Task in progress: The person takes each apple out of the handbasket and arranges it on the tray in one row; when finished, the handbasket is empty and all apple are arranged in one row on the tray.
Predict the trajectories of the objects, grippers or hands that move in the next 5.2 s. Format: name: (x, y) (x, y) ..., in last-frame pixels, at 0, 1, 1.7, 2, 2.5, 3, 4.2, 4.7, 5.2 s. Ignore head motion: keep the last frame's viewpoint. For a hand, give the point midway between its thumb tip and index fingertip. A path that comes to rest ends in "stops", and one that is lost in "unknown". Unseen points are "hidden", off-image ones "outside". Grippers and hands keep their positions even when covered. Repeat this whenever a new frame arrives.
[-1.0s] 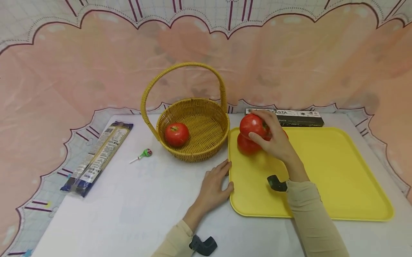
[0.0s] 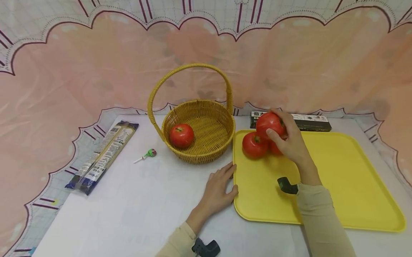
red apple: (270, 126) (284, 128) (292, 128) (295, 128) (301, 129) (305, 131) (307, 139) (306, 142) (306, 143)
right hand: (264, 121) (278, 121) (285, 120) (288, 120) (293, 120) (296, 123) (297, 132) stops

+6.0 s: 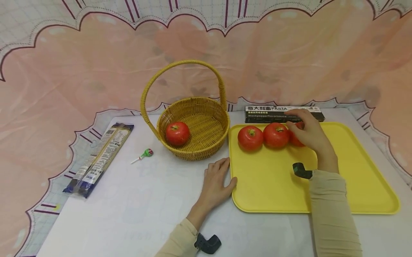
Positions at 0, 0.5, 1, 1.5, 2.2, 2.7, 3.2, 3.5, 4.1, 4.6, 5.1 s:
red apple: (178, 133) (178, 133) (178, 133) (178, 133) (178, 133) (178, 133) (178, 133) (176, 135) (181, 134) (187, 134) (193, 132)
right hand: (281, 118) (262, 119) (234, 126) (209, 130) (191, 132) (183, 133) (173, 135) (169, 137) (171, 140) (177, 139) (182, 135)

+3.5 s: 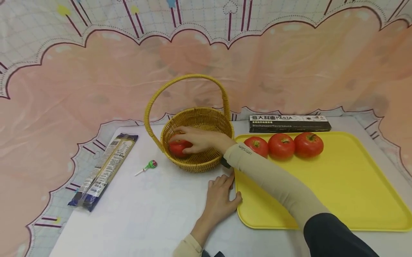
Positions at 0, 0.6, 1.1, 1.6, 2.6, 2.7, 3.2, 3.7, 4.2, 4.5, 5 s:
red apple: (180, 146) (185, 145) (192, 145) (197, 143) (210, 141) (211, 141) (218, 140) (225, 139) (236, 138) (245, 138) (256, 134)
right hand: (173, 148) (175, 151) (181, 149) (186, 146) (198, 141) (200, 141) (208, 139) (215, 138) (227, 138) (234, 138) (245, 133)

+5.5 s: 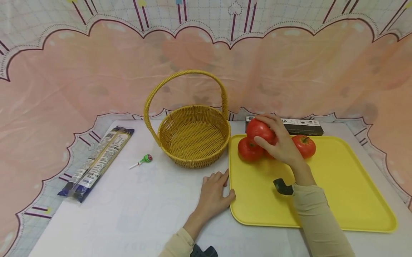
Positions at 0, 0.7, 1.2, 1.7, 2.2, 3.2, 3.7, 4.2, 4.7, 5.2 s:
red apple: (260, 132) (282, 127) (293, 127) (302, 128) (309, 129) (326, 132) (328, 135) (327, 139) (325, 142) (324, 143)
right hand: (251, 129) (274, 121) (284, 121) (291, 122) (298, 122) (317, 124) (319, 127) (317, 130) (316, 134) (314, 135)

